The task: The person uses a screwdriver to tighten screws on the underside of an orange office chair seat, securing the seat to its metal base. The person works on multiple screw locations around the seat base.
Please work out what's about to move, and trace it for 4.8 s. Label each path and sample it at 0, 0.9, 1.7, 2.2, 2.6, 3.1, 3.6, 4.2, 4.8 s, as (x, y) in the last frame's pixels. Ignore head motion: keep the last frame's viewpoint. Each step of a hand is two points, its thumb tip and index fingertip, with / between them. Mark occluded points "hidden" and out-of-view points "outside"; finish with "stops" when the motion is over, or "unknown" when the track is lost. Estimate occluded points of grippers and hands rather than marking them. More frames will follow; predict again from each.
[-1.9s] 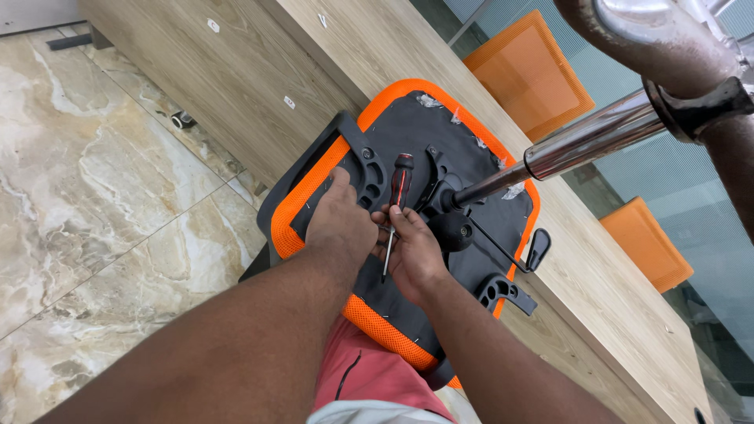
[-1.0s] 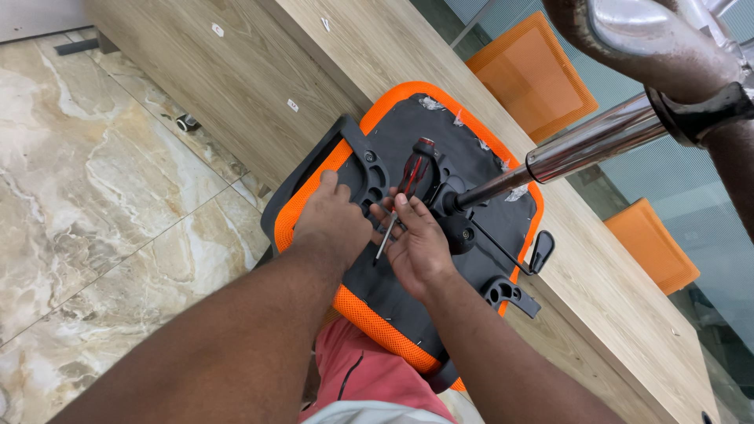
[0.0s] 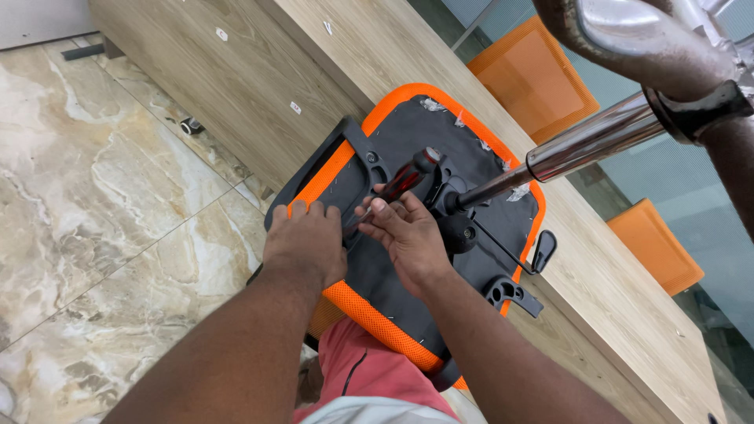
red and black screwdriver: (395, 190) (386, 195) (380, 202) (380, 196) (373, 193) (382, 188) (387, 188) (386, 195) (389, 202)
left hand: (342, 256)/(325, 224) (328, 251)/(263, 215) (324, 257)/(266, 225) (324, 256)/(270, 228) stops
right hand: (379, 201)/(376, 191) (375, 206)/(372, 191) (371, 218)/(360, 200) (361, 212)/(367, 197) (361, 212)/(356, 191) (371, 206)/(360, 192) (371, 201)/(368, 189) (367, 210)/(368, 195) (369, 212)/(373, 204)

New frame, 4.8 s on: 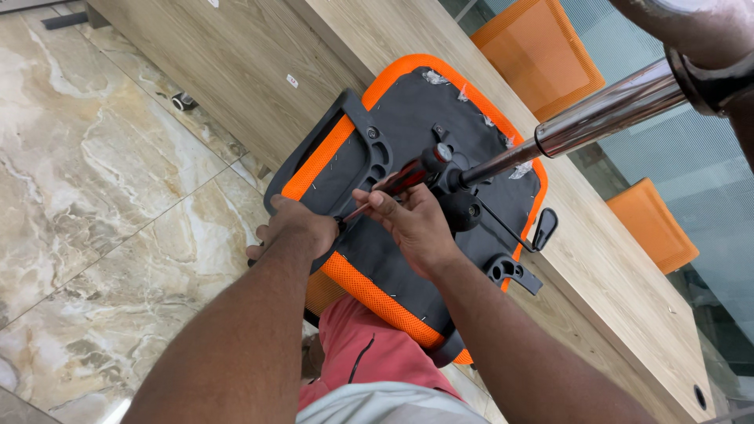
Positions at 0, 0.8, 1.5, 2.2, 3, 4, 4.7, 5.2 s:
right hand: (378, 192)/(381, 185) (385, 190)/(370, 176) (385, 202)/(378, 184) (387, 199)/(378, 184) (397, 194)/(383, 180) (389, 192)/(380, 177) stops

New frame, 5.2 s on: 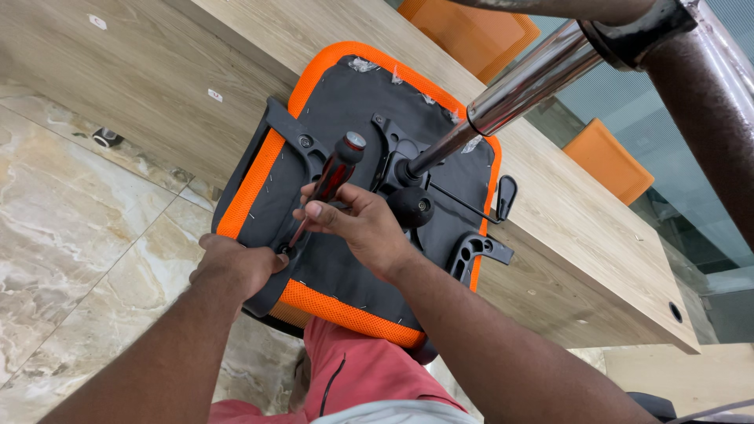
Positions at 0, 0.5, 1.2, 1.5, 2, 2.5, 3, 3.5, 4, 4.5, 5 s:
red and black screwdriver: (326, 188) (327, 187) (329, 189) (326, 184) (333, 180) (326, 195) (320, 198) (311, 194) (319, 192) (328, 196) (318, 206)
right hand: (315, 204)/(306, 193) (315, 203)/(306, 193) (315, 202)/(309, 192) (314, 199)/(307, 188) (314, 195)/(313, 188) (308, 220)/(300, 200) (311, 225)/(294, 203) (304, 217)/(297, 199) (308, 216)/(302, 197) (314, 216)/(309, 200) (308, 232)/(295, 212)

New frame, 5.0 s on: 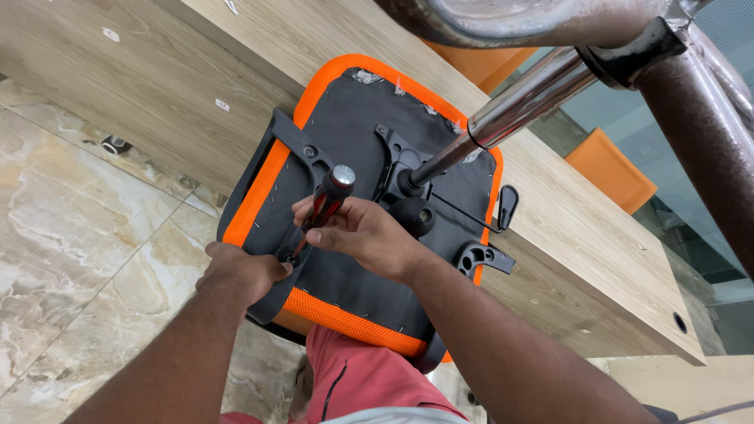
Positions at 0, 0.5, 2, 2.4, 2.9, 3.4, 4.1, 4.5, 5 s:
red and black screwdriver: (322, 210) (327, 202) (329, 186) (336, 191) (336, 206) (331, 205) (333, 202) (330, 197) (340, 194)
right hand: (311, 236)/(299, 215) (316, 229)/(310, 210) (321, 208)/(313, 192) (319, 211)/(318, 197) (316, 227)/(311, 213) (323, 231)/(309, 210) (313, 230)/(314, 206) (320, 226)/(307, 204) (328, 217)/(319, 201)

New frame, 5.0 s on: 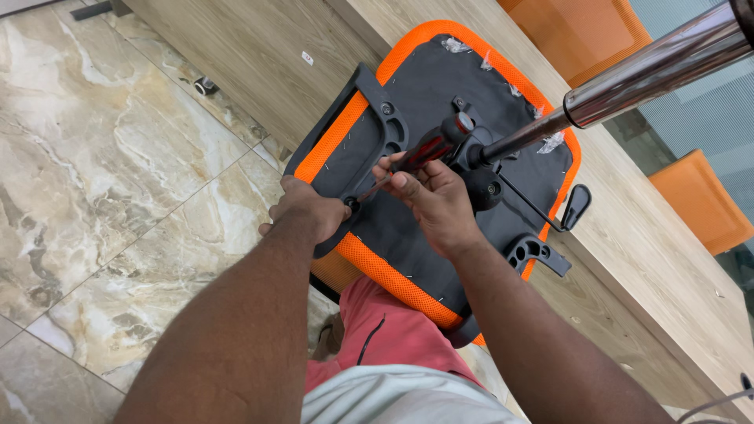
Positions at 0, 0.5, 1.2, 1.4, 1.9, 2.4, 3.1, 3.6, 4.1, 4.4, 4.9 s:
red and black screwdriver: (416, 157) (417, 162) (390, 159) (424, 139) (393, 202) (387, 193) (362, 189) (356, 190) (357, 193) stops
left hand: (347, 216)/(289, 189) (346, 215)/(286, 186) (344, 216)/(283, 186) (347, 216)/(284, 175) (346, 211)/(280, 182) (348, 207)/(310, 199) (343, 209)/(318, 201) stops
right hand: (400, 175)/(394, 160) (390, 177)/(386, 157) (382, 180)/(371, 161) (421, 152)/(410, 148) (387, 211)/(389, 212) (361, 197)/(364, 198) (347, 200)/(356, 196) (348, 203)/(355, 196) (349, 206)/(353, 194) (350, 203)/(365, 200) (346, 206)/(364, 198)

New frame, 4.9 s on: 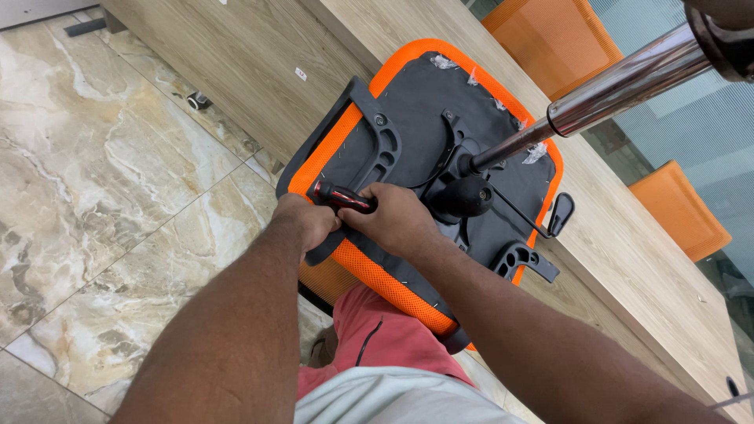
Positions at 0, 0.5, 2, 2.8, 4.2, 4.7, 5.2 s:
red and black screwdriver: (362, 205) (363, 206) (345, 206) (359, 206) stops
right hand: (346, 218)/(363, 211) (350, 218)/(364, 210) (346, 219)/(345, 203) (348, 221)/(361, 214) (346, 223)/(359, 216) (348, 222)/(360, 218) (347, 217)/(355, 213)

